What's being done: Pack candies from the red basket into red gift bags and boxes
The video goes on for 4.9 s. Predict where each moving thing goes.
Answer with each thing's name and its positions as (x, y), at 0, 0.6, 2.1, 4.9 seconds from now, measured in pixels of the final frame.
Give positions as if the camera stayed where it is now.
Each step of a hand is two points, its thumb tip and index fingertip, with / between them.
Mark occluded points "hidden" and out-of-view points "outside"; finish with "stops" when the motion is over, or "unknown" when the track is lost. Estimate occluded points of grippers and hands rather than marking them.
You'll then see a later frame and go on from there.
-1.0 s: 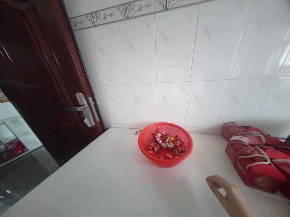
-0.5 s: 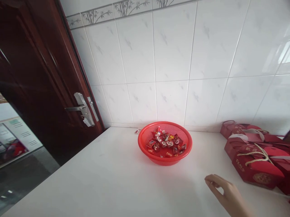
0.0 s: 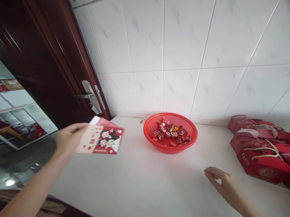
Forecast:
gift bag with cartoon wedding couple: (101, 140) (126, 139) (169, 171) (165, 165)
red floral gift bag: (104, 123) (126, 126) (124, 134) (124, 134)
left hand: (93, 129)/(94, 126) (117, 124)/(119, 125) (170, 159)/(174, 150) (176, 134)/(174, 132)
right hand: (205, 172)/(204, 176) (203, 172)/(202, 177) (183, 174)/(180, 172) (182, 127)/(181, 126)

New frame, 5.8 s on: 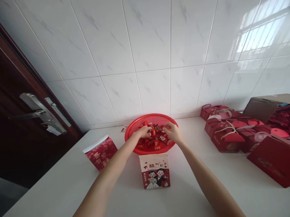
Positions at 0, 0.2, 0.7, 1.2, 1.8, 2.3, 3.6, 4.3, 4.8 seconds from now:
left hand: (150, 138)/(152, 132) (152, 139)/(154, 129) (152, 138)/(155, 137) (154, 135)/(157, 133) (163, 128)/(162, 127) (160, 144)/(161, 143) (154, 148)/(160, 147) (158, 135)/(162, 137) (161, 145)/(162, 145)
right hand: (164, 128)/(163, 128) (164, 129)/(163, 128) (164, 129)/(163, 128) (163, 129)/(163, 128) (162, 129)/(163, 130) (162, 127)/(164, 128) (163, 123)/(164, 124) (164, 122)/(165, 123) (165, 121)/(165, 123)

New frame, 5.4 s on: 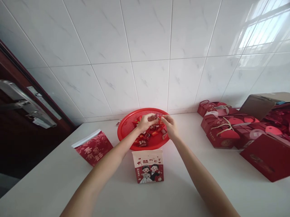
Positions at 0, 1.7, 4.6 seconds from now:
left hand: (160, 120)/(160, 117) (155, 142)/(156, 141) (160, 122)/(159, 122)

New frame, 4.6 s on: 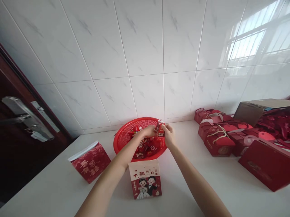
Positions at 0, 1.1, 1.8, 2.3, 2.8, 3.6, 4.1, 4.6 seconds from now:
gift bag with cartoon wedding couple: (145, 180) (145, 180) (145, 180) (145, 180) (145, 180) (145, 180) (148, 180) (143, 171)
handful of red wrapped candies: (159, 128) (145, 134) (140, 132) (138, 136) (127, 154) (130, 160) (134, 160) (133, 148)
left hand: (158, 131)/(156, 131) (149, 135)/(148, 129) (147, 135)/(147, 127) (144, 137)/(145, 132) (136, 160)/(139, 154) (144, 163)/(138, 165) (138, 163)/(140, 166) (139, 153)/(141, 152)
right hand: (161, 123)/(162, 128) (147, 131)/(148, 135) (145, 131)/(144, 131) (147, 132)/(147, 130) (143, 139)/(144, 135) (146, 149)/(143, 147) (148, 151)/(146, 148) (143, 154)/(140, 154)

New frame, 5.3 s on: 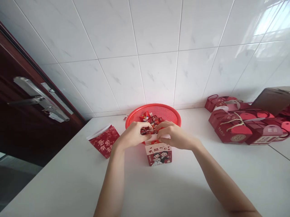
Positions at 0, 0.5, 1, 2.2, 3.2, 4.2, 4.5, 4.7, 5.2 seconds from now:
handful of red wrapped candies: (146, 131) (145, 128) (146, 135) (145, 136) (150, 136) (145, 137) (144, 137) (144, 136) (149, 139)
left hand: (152, 136)/(153, 135) (148, 114)/(156, 112) (152, 118)/(162, 115) (152, 145)/(152, 141) (155, 116)/(163, 114) (153, 146)/(155, 139) (153, 147)/(154, 139) (155, 144)/(156, 136) (152, 115)/(161, 115)
right hand: (160, 138)/(159, 143) (156, 129)/(153, 125) (158, 124)/(156, 127) (161, 132)/(159, 136) (155, 125)/(154, 126) (158, 131)/(158, 135) (158, 133)/(156, 136) (157, 132)/(155, 135) (155, 133)/(148, 132)

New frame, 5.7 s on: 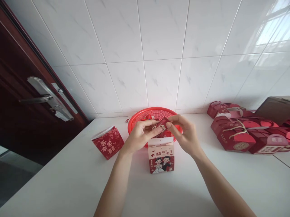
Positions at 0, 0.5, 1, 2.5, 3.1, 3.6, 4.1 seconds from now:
gift bag with cartoon wedding couple: (161, 157) (161, 157) (161, 157) (160, 157) (168, 142) (170, 140) (215, 158)
left hand: (164, 128)/(166, 126) (163, 126)/(162, 123) (160, 140)/(157, 145) (153, 144)/(157, 143) (155, 123)/(157, 123) (161, 124)/(161, 124) (174, 142)/(175, 136)
right hand: (167, 123)/(167, 124) (162, 127)/(166, 127) (166, 128)/(169, 129) (166, 142)/(162, 132) (169, 122)/(172, 126) (175, 117)/(174, 123) (223, 137)/(219, 139)

